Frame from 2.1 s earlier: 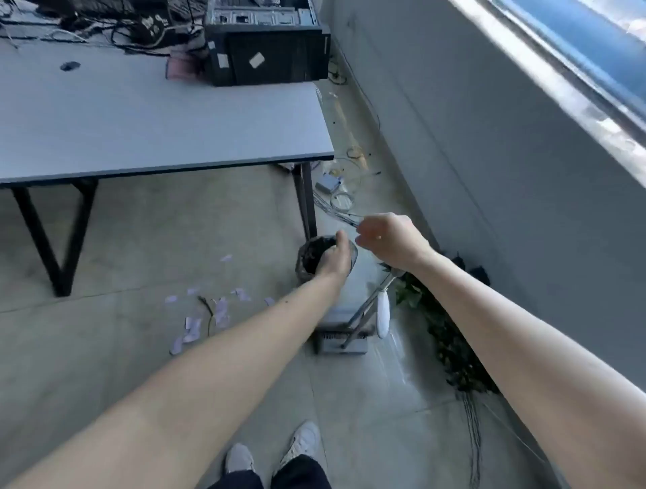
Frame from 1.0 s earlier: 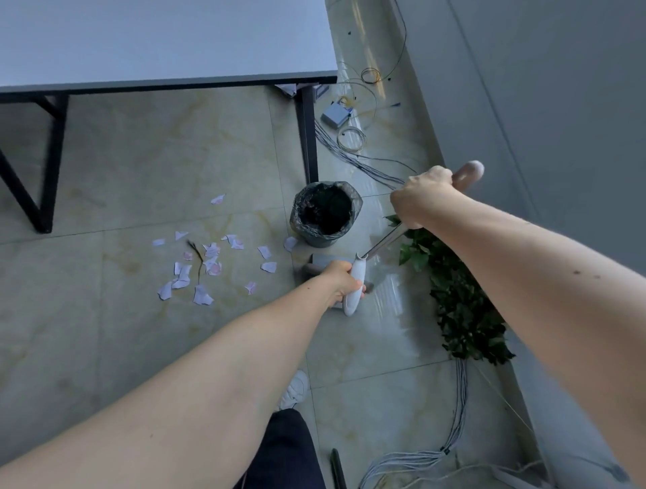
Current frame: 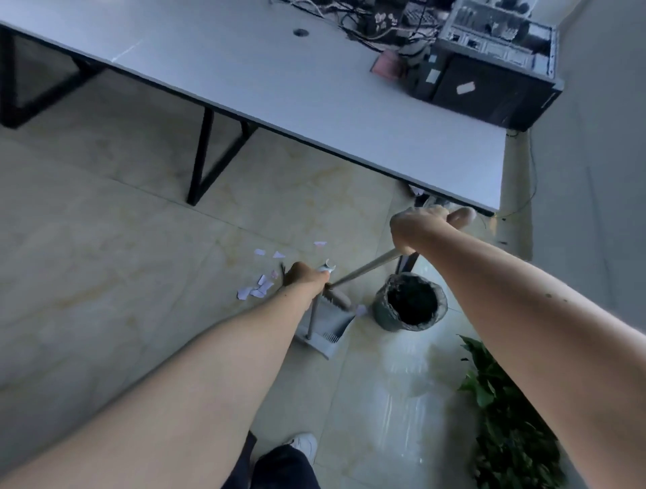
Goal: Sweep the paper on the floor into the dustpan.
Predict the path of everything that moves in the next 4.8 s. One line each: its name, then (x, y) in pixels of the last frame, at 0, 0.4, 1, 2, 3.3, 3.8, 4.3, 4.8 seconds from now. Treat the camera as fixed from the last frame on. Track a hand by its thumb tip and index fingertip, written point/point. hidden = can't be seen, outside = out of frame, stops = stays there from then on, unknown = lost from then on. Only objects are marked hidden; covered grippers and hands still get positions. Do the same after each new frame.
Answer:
long-handled broom: (361, 271) (271, 230) (216, 218) (240, 234) (225, 257) (227, 252) (229, 252) (266, 224)
grey long-handled dustpan: (325, 323) (232, 280) (142, 290) (175, 283) (186, 292) (187, 288) (188, 289) (192, 277)
left hand: (332, 269)/(319, 282) (242, 239)/(234, 260) (157, 254)/(151, 275) (172, 267)/(160, 271) (174, 272)/(161, 287) (168, 273)/(156, 285) (167, 268)/(156, 283) (173, 253)/(160, 273)
right hand: (414, 244)/(414, 240) (325, 217)/(327, 217) (254, 217)/(269, 211) (278, 253)/(281, 247) (283, 245)/(282, 241) (268, 261)/(263, 261) (272, 228)/(267, 233) (319, 220)/(316, 220)

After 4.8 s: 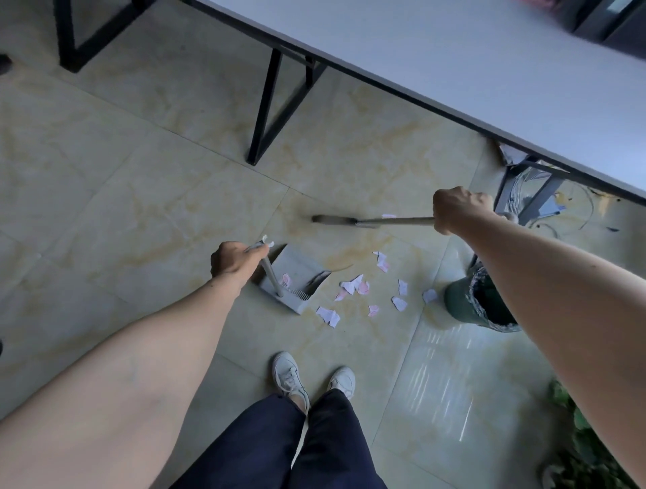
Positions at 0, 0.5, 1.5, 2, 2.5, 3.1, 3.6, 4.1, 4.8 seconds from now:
long-handled broom: (384, 221) (435, 223) (399, 266) (425, 268) (369, 270) (404, 269) (438, 296) (424, 317) (346, 308)
grey long-handled dustpan: (291, 278) (329, 260) (343, 269) (325, 271) (312, 273) (302, 276) (300, 284) (305, 287) (298, 290)
pile of paper scraps: (356, 289) (356, 289) (356, 289) (356, 289) (356, 289) (356, 289) (356, 289) (356, 289) (327, 300)
left hand: (268, 247)/(252, 268) (304, 219)/(287, 226) (325, 220)/(310, 223) (306, 223)/(287, 229) (299, 225)/(283, 235) (285, 223)/(267, 232) (281, 234)/(267, 237) (298, 236)/(286, 235) (303, 237)/(287, 236)
right hand: (455, 220)/(446, 218) (472, 251)/(469, 247) (462, 288)/(462, 287) (474, 306)/(468, 300) (424, 280)/(415, 279) (478, 295)/(470, 291) (496, 349)/(486, 343) (453, 365)/(450, 360) (397, 353)/(394, 354)

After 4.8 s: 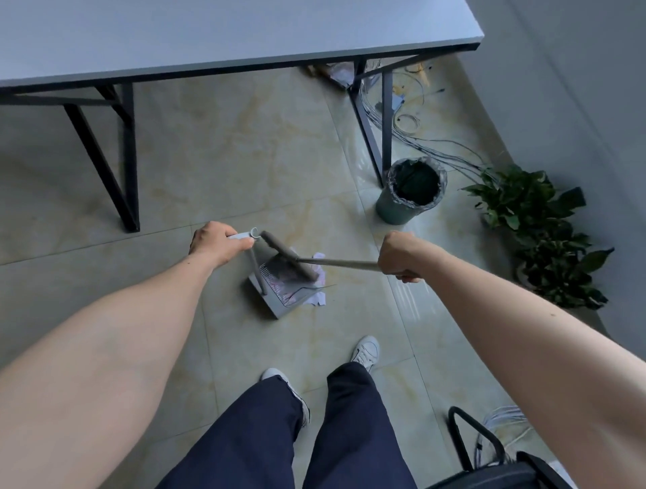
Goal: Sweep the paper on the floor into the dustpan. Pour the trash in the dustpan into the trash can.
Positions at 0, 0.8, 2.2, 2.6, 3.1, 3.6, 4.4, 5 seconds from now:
long-handled broom: (333, 263) (363, 249) (308, 384) (325, 366) (389, 321) (561, 248) (593, 205) (604, 208)
grey long-handled dustpan: (283, 285) (270, 297) (250, 394) (262, 388) (295, 339) (432, 204) (498, 129) (501, 130)
pile of paper scraps: (306, 281) (294, 288) (253, 389) (266, 382) (304, 330) (426, 205) hidden hidden
left hand: (252, 240)/(237, 251) (228, 262)/(209, 277) (224, 349)/(211, 360) (231, 333)/(218, 344) (281, 240)/(266, 248) (488, 101)/(467, 103) (470, 229)/(466, 232) (470, 227)/(463, 231)
right hand: (394, 262)/(394, 264) (420, 254)/(417, 253) (386, 386)/(385, 384) (405, 380)/(403, 386) (524, 377)/(502, 370) outside outside/(611, 289) outside/(627, 296)

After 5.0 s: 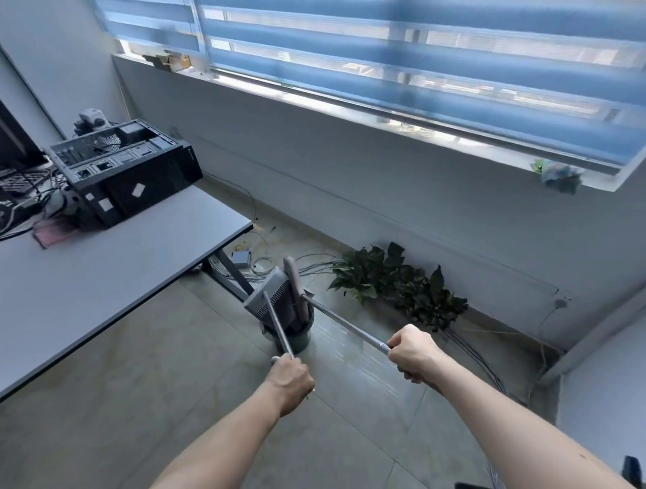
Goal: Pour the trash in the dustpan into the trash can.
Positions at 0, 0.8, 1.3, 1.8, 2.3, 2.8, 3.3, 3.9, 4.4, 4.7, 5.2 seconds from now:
long-handled broom: (343, 322) (347, 284) (303, 214) (293, 234) (301, 245) (326, 275) (336, 273) (326, 248) (315, 221) (320, 229) (356, 240)
grey long-handled dustpan: (271, 300) (281, 302) (297, 344) (297, 346) (237, 297) (263, 282) (269, 280) (249, 276) (303, 359) (353, 375) (345, 348)
left hand: (293, 376)/(297, 376) (287, 277)/(281, 275) (281, 231)/(274, 239) (273, 241)/(267, 248) (283, 265)/(276, 268) (299, 361)/(300, 356) (303, 341)/(307, 340) (301, 286)/(291, 285) (295, 250)/(283, 261) (312, 258)/(313, 267) (362, 270)/(351, 276)
right hand: (406, 356)/(392, 366) (419, 296)/(408, 308) (331, 167)/(333, 168) (325, 184)/(337, 191) (355, 227)/(351, 235) (372, 272)/(374, 274) (384, 269)/(381, 271) (381, 233)/(375, 244) (346, 191)/(356, 197) (335, 201)/(349, 204) (369, 211)/(375, 213)

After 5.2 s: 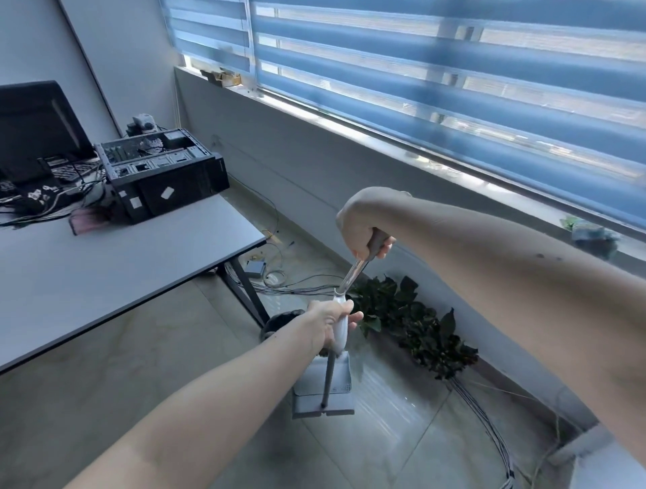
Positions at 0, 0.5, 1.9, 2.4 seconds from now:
long-handled broom: (350, 278) (350, 272) (353, 284) (346, 295)
grey long-handled dustpan: (324, 386) (312, 387) (328, 342) (323, 349)
left hand: (355, 308)/(345, 312) (361, 308)/(359, 311) (343, 309)/(353, 317) (329, 319)/(346, 336)
right hand: (367, 251)/(374, 253) (365, 248)/(376, 249) (361, 278)/(368, 267) (343, 277)/(349, 279)

